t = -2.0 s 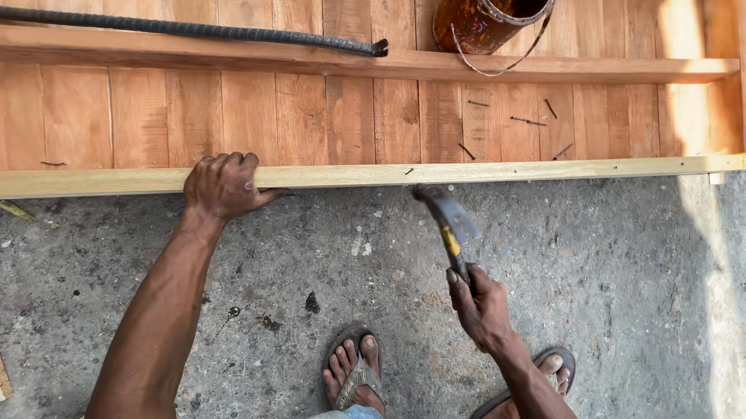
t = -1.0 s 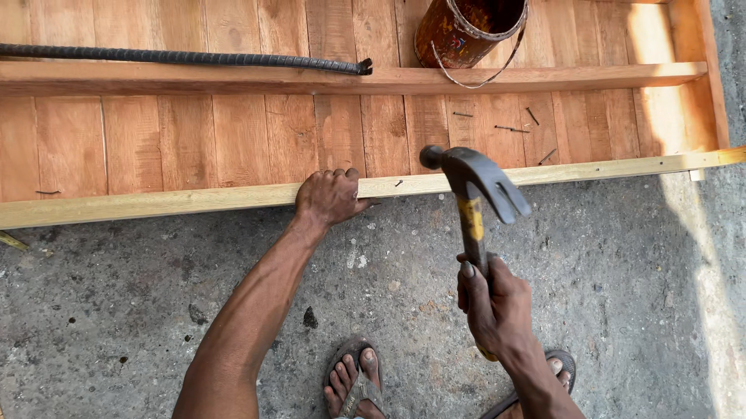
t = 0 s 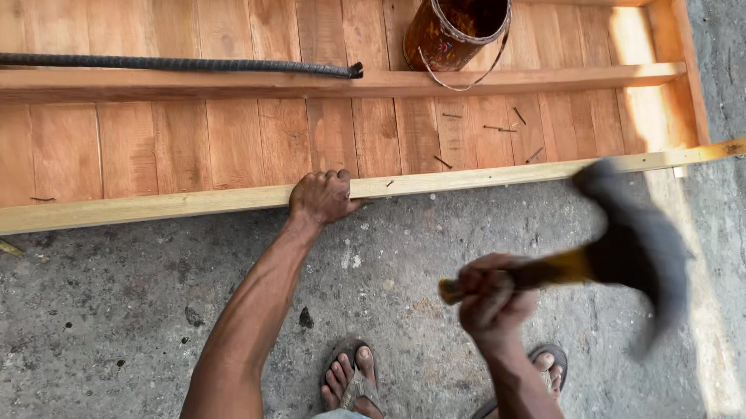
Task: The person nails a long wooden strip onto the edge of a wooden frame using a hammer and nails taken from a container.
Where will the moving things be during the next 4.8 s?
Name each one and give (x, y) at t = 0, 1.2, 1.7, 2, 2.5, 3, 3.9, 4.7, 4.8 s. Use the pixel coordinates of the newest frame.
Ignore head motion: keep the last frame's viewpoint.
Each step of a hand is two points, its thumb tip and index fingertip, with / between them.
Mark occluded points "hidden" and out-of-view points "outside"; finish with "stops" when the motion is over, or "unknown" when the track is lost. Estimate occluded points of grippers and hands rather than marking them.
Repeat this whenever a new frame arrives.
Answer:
claw hammer with yellow and black handle: (559, 269) (463, 248) (446, 276) (498, 289) (472, 273) (439, 257) (458, 247) (459, 276) (460, 274)
left hand: (368, 208)/(337, 192) (364, 206)/(335, 188) (350, 205)/(341, 190) (369, 207)/(342, 183) (341, 197)/(342, 186) (341, 196)/(341, 190) (356, 198)/(347, 184) (438, 112)/(442, 112) (435, 106)/(438, 105)
right hand: (485, 266)/(475, 260) (438, 266)/(429, 283) (444, 289)/(452, 282) (479, 302)/(496, 288) (459, 289)/(476, 278) (431, 268)/(446, 250) (441, 254)/(460, 250) (446, 282)/(460, 275) (445, 282)/(459, 274)

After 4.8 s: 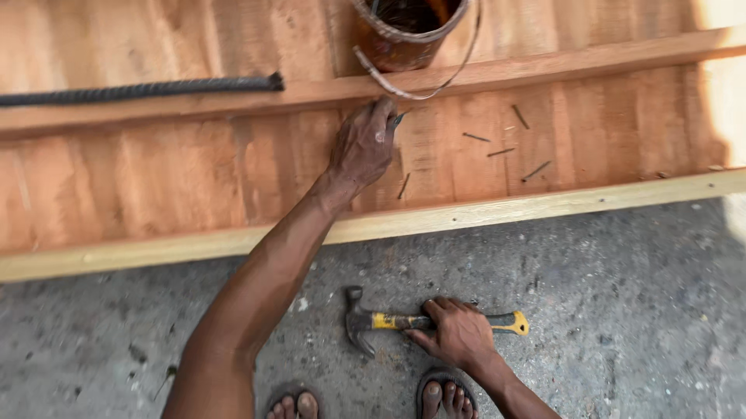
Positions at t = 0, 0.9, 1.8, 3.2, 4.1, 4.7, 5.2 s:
claw hammer with yellow and black handle: (429, 322) (404, 321) (212, 330) (178, 339) (221, 398) (224, 276) (259, 320)
small dark nail: (399, 118) (27, 266) (151, 251) stops
left hand: (384, 123)/(387, 122) (24, 268)/(14, 248) (149, 251)/(152, 249) (165, 257)/(148, 226) (143, 263)/(131, 243) (143, 263)/(130, 242) (152, 262)/(133, 244)
right hand: (407, 334)/(430, 319) (380, 352)/(411, 349) (144, 372)/(168, 368) (85, 416)/(107, 386) (92, 416)/(129, 402) (164, 324)/(190, 335) (200, 342)/(213, 347)

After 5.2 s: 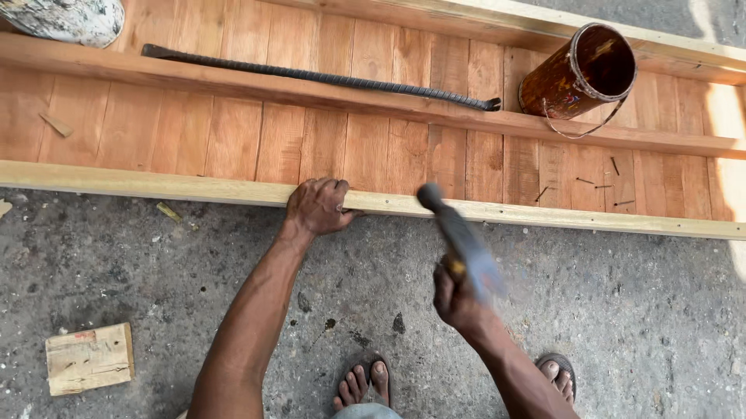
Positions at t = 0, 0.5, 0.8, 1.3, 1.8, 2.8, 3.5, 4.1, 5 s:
claw hammer with yellow and black handle: (456, 265) (548, 307) (534, 331) (530, 327) (530, 327) (502, 350) (356, 223) (329, 237) (357, 241)
small dark nail: (585, 180) (585, 180) (585, 180) (575, 189) (486, 311) (294, 184) (302, 186) (304, 191) (302, 193)
left hand: (353, 210)/(339, 193) (400, 209)/(394, 198) (392, 214)/(383, 203) (465, 260)/(469, 242) (501, 320)/(491, 307) (284, 185)/(289, 180) (295, 185)/(298, 184) (291, 191)/(297, 191) (273, 207)/(268, 180)
right hand: (436, 264)/(436, 274) (531, 310)/(536, 297) (537, 336)/(542, 326) (576, 192)/(581, 189) (491, 311)/(495, 304) (498, 370)/(508, 342) (360, 244)/(362, 239) (333, 255)/(343, 258) (337, 257)/(339, 253)

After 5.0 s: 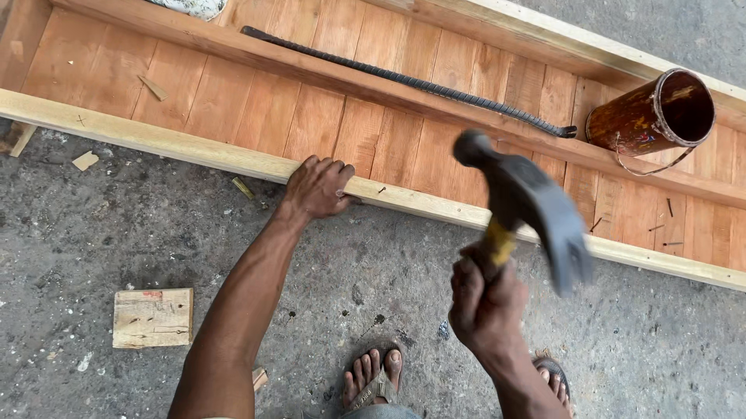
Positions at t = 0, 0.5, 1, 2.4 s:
claw hammer with yellow and black handle: (498, 250) (420, 242) (435, 252) (442, 236)
right hand: (460, 262)/(456, 258) (422, 255)/(429, 262) (421, 247)/(433, 261) (441, 245)/(446, 256)

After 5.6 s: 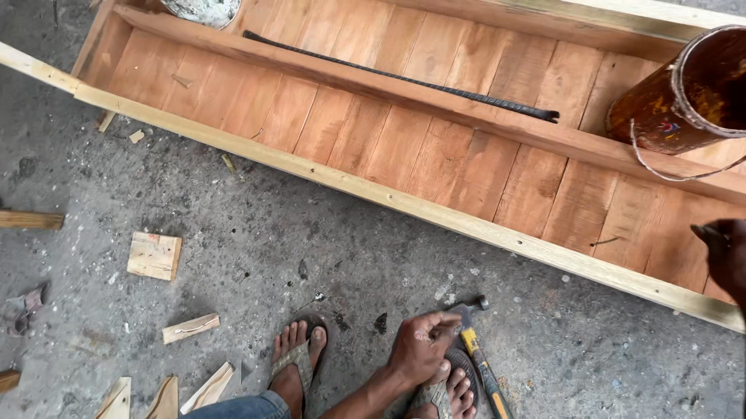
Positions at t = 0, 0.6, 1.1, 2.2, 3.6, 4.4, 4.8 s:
claw hammer with yellow and black handle: (484, 370) (488, 372) hidden (180, 115) (300, 143) (357, 324) (310, 248)
small dark nail: (389, 197) (389, 197) (389, 197) (410, 190) (366, 171) (404, 265) (436, 200)
small dark nail: (703, 233) (374, 200) (194, 132) hidden hidden (299, 156) (313, 165)
left hand: (450, 329)/(459, 317) (373, 188)/(382, 180) (211, 132)/(220, 132) (258, 119)/(262, 124) (253, 117)/(255, 123) (310, 157)/(313, 155) (314, 168)/(315, 156)
right hand: (690, 219)/(697, 230) (463, 336)/(486, 320) unknown

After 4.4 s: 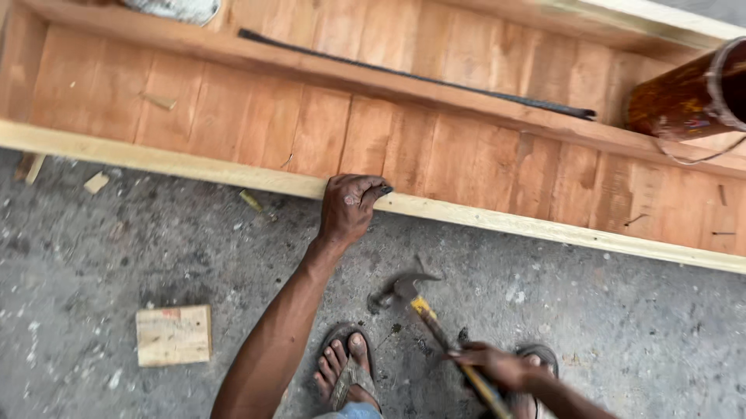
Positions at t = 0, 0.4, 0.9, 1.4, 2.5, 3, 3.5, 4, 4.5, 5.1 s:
claw hammer with yellow and black handle: (448, 347) (441, 295) (439, 263) (456, 263) (453, 273) (498, 283) (533, 374) (424, 267) (444, 248) (556, 245)
small dark nail: (418, 263) (450, 198) hidden hidden hidden hidden hidden hidden hidden hidden
left hand: (390, 187)/(390, 183) (377, 195)/(378, 181) (373, 196)/(378, 190) (379, 197)/(385, 193) (345, 208)/(340, 186) (342, 208)/(337, 190) (341, 213)/(336, 192) (339, 212)/(332, 198) (341, 208)/(333, 194) (432, 276)/(436, 270)
right hand: (453, 356)/(446, 356) (437, 312)/(429, 300) (433, 280)/(433, 283) (441, 288)/(443, 285) (441, 288)/(443, 295) (460, 308)/(453, 313) (457, 340)/(461, 332) (408, 277)/(420, 290) (429, 249)/(432, 264) (543, 259)/(562, 266)

